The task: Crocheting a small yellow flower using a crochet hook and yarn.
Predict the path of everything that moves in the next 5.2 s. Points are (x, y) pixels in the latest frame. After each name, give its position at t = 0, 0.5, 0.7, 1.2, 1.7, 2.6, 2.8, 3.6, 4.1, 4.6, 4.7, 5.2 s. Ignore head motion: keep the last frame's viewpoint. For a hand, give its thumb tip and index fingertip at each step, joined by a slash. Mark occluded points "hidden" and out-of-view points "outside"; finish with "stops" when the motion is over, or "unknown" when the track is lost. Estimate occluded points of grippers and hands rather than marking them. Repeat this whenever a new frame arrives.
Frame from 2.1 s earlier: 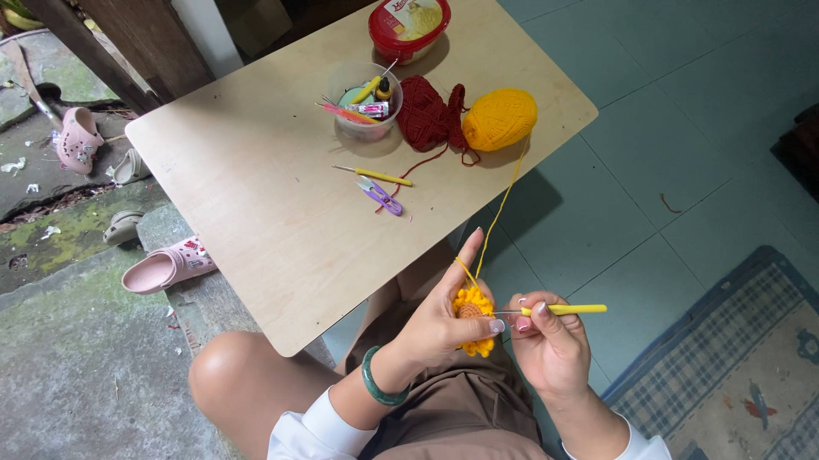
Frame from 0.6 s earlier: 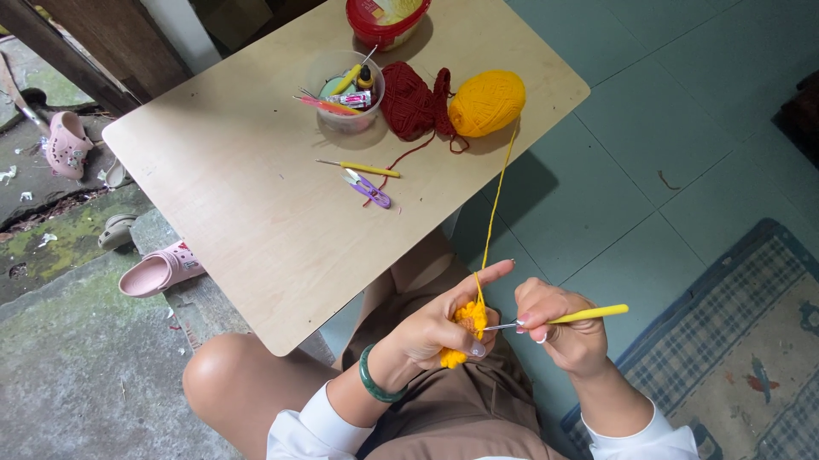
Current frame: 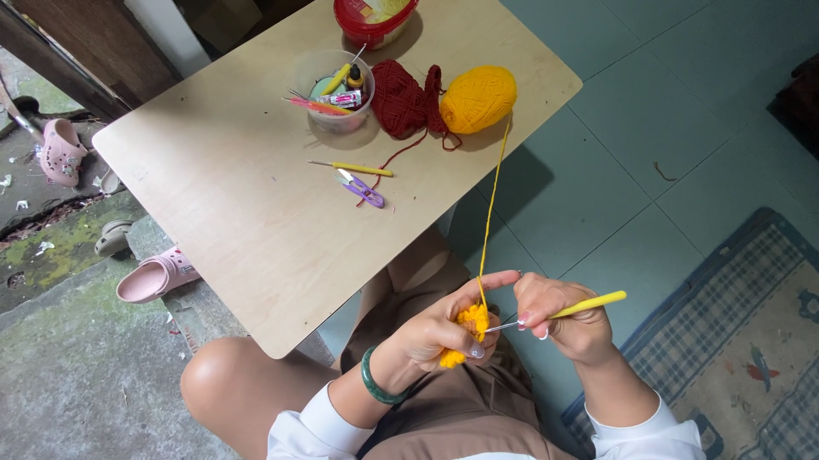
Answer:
yellow crochet hook: (561, 312) (556, 299) (562, 309) (552, 292) (535, 278) (532, 266) (527, 260) (490, 236) (499, 241) (490, 254) (492, 256) (490, 267)
yellow crocheted flower: (466, 333) (469, 334) (467, 332) (469, 328) (476, 290) (490, 300) (489, 298) (471, 291) (472, 291) (467, 292) (469, 298) (477, 313)
left hand: (475, 358)/(515, 283) (480, 361)/(518, 285) (475, 358)/(515, 286) (481, 352)/(513, 276) (486, 307)/(469, 238) (503, 309)/(464, 246) (501, 307)/(484, 267) (461, 271)/(465, 271) (461, 269)/(471, 273) (452, 260)/(459, 264) (455, 263)/(462, 269) (455, 277)/(444, 288)
right hand: (537, 331)/(525, 330) (533, 308)/(521, 312) (534, 323)/(523, 323) (533, 297)/(520, 304) (527, 275)/(508, 271) (516, 272)/(504, 271) (516, 261)/(508, 262) (481, 259)/(474, 275) (483, 255)/(474, 251) (476, 272)/(462, 273) (478, 275)/(465, 276) (474, 290)/(464, 296)

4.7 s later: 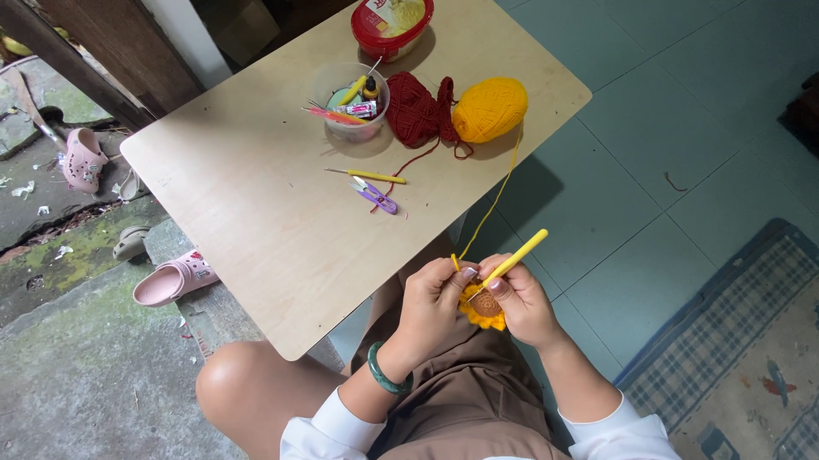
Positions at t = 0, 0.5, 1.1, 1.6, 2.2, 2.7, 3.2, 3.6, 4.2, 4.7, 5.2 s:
yellow crochet hook: (508, 263) (507, 273) (546, 245) (535, 243) (537, 283) (550, 304) (554, 318) (564, 324) (570, 333) (575, 330) (577, 333)
yellow crocheted flower: (485, 304) (493, 320) (523, 290) (509, 286) (484, 307) (493, 306) (497, 306) (488, 322) (471, 327) stops
left hand: (472, 269)/(478, 275) (472, 283)/(461, 294) (449, 308)/(432, 317) (485, 300)/(468, 284) (481, 301)/(489, 257) (490, 302)/(494, 280) (487, 300)/(481, 254) (489, 314)/(486, 255) (475, 321)/(492, 266) (476, 323)/(500, 277) (472, 324)/(500, 279)
right hand: (494, 281)/(481, 283) (491, 296)/(481, 302) (533, 259)/(521, 260) (518, 257)/(507, 256) (515, 286)/(511, 283) (532, 299)/(517, 295) (539, 314)/(527, 307) (548, 323)/(538, 315) (550, 336)/(539, 332) stops

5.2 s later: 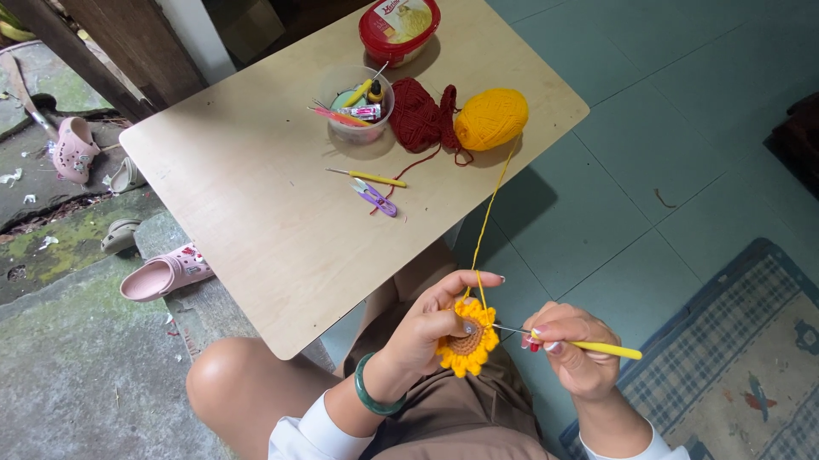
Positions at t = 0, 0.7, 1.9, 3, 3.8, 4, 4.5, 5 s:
yellow crochet hook: (571, 342) (578, 349) (516, 259) (521, 297) (538, 287) (536, 268) (516, 261) (501, 268)
yellow crocheted flower: (466, 337) (461, 340) (477, 300) (460, 279) (475, 275) (475, 275) (466, 283) (473, 285)
left hand: (467, 330)/(496, 287) (464, 338)/(508, 302) (471, 277)/(477, 275) (462, 299)/(458, 310) (483, 303)/(479, 315) (467, 350)/(437, 318) (470, 288)/(467, 271) (481, 295)/(470, 276)
right hand: (549, 342)/(538, 338) (556, 349)/(541, 344) (494, 279)/(490, 259) (493, 300)/(481, 297) (495, 284)/(508, 281) (498, 273)/(508, 254) (497, 274)/(489, 268) (486, 273)/(478, 260)

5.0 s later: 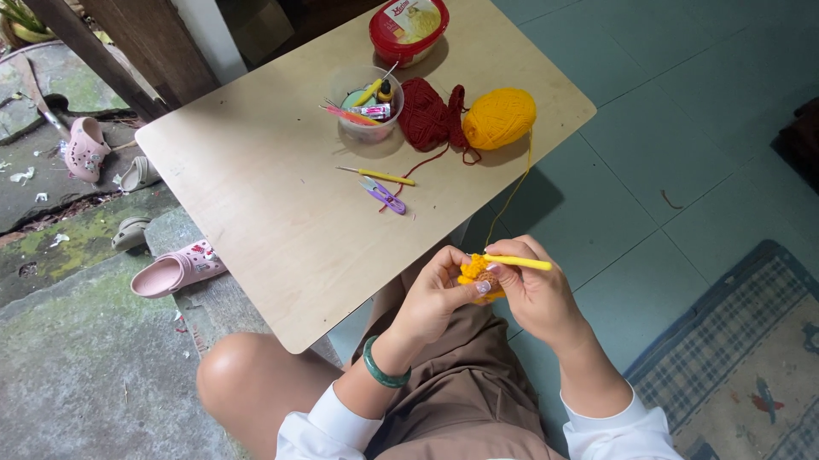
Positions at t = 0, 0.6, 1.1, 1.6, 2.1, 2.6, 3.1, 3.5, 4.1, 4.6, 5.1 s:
yellow crochet hook: (509, 261) (529, 284) (527, 275) (539, 259) (528, 246) (545, 220) (523, 231) (522, 253) (519, 232) (509, 242) (510, 230)
yellow crocheted flower: (481, 279) (487, 296) (486, 291) (472, 261) (478, 257) (499, 250) (472, 245) (467, 250) (478, 266) (474, 277) (471, 265)
left hand: (490, 288)/(478, 270) (475, 280)/(482, 280) (464, 268)/(474, 279) (477, 267)/(474, 249) (484, 267)/(470, 251) (460, 245)/(474, 241) (452, 246)/(448, 221) (446, 245)/(445, 223) (471, 258)/(471, 257) (469, 260)/(470, 262) (463, 247)/(463, 248)
right hand: (495, 266)/(487, 253) (504, 285)/(496, 272) (505, 275)/(497, 264) (512, 252)/(508, 242) (504, 245)/(498, 235) (529, 223)/(522, 222) (508, 233)/(503, 227) (503, 251)/(496, 242) (505, 246)/(502, 233) (490, 258)/(496, 241) (498, 239)/(492, 234)

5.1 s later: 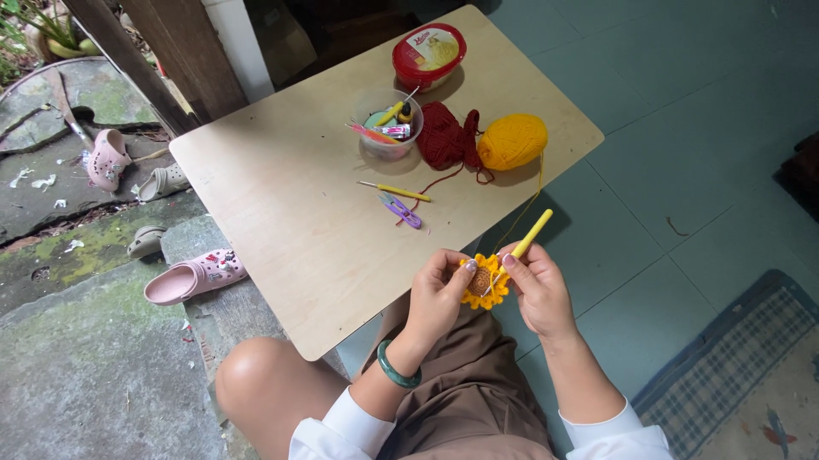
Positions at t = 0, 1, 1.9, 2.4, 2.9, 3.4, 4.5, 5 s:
yellow crochet hook: (521, 248) (448, 198) (418, 207) (428, 204) (426, 209) (427, 208) (420, 209) (416, 216)
yellow crocheted flower: (482, 281) (415, 233) (389, 241) (397, 231) (396, 239) (398, 237) (393, 245) (388, 249)
left hand: (475, 263)/(475, 263) (296, 371)/(289, 335) (246, 436)/outside (362, 224)/(352, 223) (381, 238)/(376, 236) (382, 241)/(377, 226) (388, 240)/(383, 229) (383, 240)/(383, 231)
right hand: (509, 257)/(503, 252) (441, 199)/(437, 205) (413, 206)/(413, 211) (425, 203)/(422, 205) (422, 207)/(418, 210) (422, 207)/(419, 211) (411, 213)/(409, 215) (407, 220)/(407, 219)

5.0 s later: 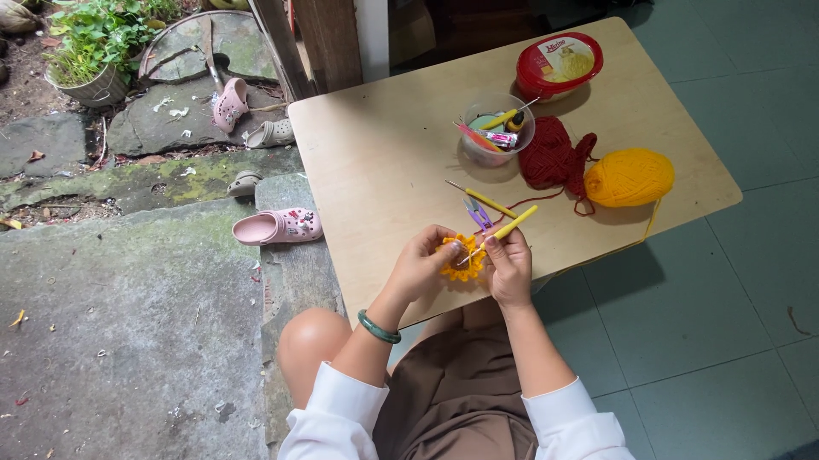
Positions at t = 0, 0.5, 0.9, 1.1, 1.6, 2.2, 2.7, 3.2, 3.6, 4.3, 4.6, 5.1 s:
yellow crochet hook: (499, 234) (489, 228) (452, 207) (453, 209) (473, 224) (502, 226) (502, 236) (516, 239) (514, 251) stops
yellow crocheted flower: (462, 258) (461, 268) (454, 269) (456, 272) (471, 271) (460, 246) (451, 244) (468, 251) (457, 263) (470, 272) (477, 273) (481, 274)
left hand: (459, 248)/(461, 238) (470, 252)/(474, 249) (462, 248)/(463, 252) (463, 248)/(465, 254) (461, 244)/(468, 256) (460, 238)/(461, 232) (454, 250)/(458, 223) (455, 256)/(461, 226) (465, 254)/(462, 239) (471, 261)/(473, 249) stops
right hand: (490, 235)/(489, 233) (472, 235)/(476, 230) (444, 219)/(452, 222) (446, 216)/(453, 226) (466, 216)/(464, 221) (498, 218)/(493, 221) (491, 230)/(486, 227) (503, 233)/(498, 226) (498, 248)/(494, 241) (506, 250)/(503, 246) stops

